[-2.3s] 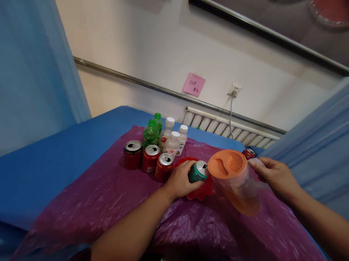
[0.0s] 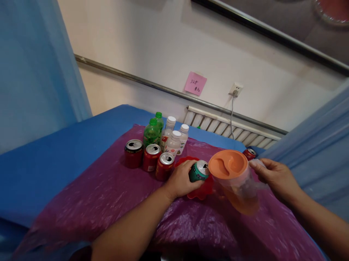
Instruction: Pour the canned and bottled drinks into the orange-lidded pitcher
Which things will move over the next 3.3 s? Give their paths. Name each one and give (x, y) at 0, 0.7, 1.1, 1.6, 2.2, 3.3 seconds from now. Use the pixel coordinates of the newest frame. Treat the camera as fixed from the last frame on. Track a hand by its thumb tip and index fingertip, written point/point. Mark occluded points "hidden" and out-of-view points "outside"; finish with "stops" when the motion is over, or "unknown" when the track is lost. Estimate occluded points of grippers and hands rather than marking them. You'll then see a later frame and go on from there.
left hand: (201, 182)/(202, 164) (201, 182)/(202, 164) (201, 182)/(202, 164) (201, 182)/(202, 165) (201, 182)/(202, 164) (201, 180)/(198, 158)
right hand: (248, 162)/(255, 173) (247, 162)/(256, 174) (248, 161)/(256, 174) (247, 162)/(256, 174) (246, 162)/(256, 174) (259, 164)/(263, 177)

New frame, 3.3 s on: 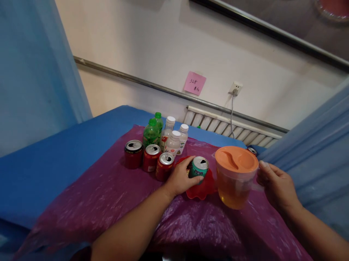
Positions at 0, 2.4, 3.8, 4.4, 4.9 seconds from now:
clear pitcher with orange lid: (235, 178) (248, 177) stops
green drink can: (198, 167) (205, 160) (220, 175) (229, 186) (289, 226)
left hand: (201, 179)/(198, 158) (198, 164)/(190, 150) (205, 179)/(199, 154) (205, 188)/(205, 160) (211, 192)/(207, 162)

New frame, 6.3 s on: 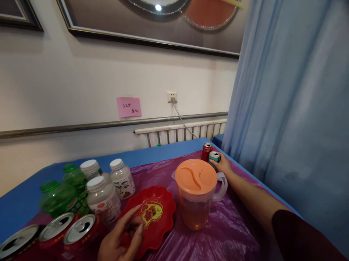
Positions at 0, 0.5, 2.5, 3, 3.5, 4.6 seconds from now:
red drink can with gold lettering: (86, 236) (86, 236) (86, 236) (86, 236) (86, 236) (107, 237)
right hand: (212, 157)/(214, 154) (215, 158)/(219, 156) outside outside outside outside/(209, 259)

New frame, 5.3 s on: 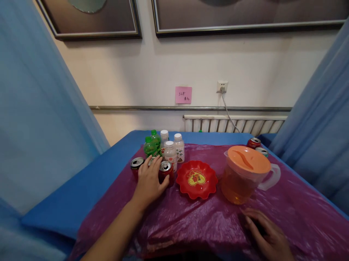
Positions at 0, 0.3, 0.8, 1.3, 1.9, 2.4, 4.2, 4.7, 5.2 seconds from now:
red drink can with gold lettering: (166, 172) (169, 173) (187, 181) (205, 189) (207, 193) (208, 189) (189, 160) (187, 157) (194, 157)
left hand: (165, 175)/(163, 159) (169, 178)/(168, 164) (188, 189)/(183, 168) (204, 191)/(203, 180) (203, 184)/(201, 189) (207, 206)/(206, 177) (193, 166)/(182, 154) (192, 164)/(182, 152) (197, 166)/(188, 151)
right hand: (248, 223)/(244, 216) (248, 222)/(244, 216) (240, 226)/(236, 208) (203, 202)/(206, 178) (205, 206)/(208, 183) (206, 209)/(210, 184) unknown

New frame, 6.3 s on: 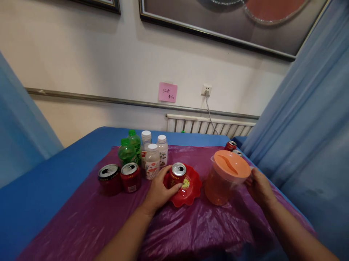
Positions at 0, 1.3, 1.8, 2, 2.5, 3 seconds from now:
left hand: (179, 183)/(174, 167) (181, 191)/(178, 170) stops

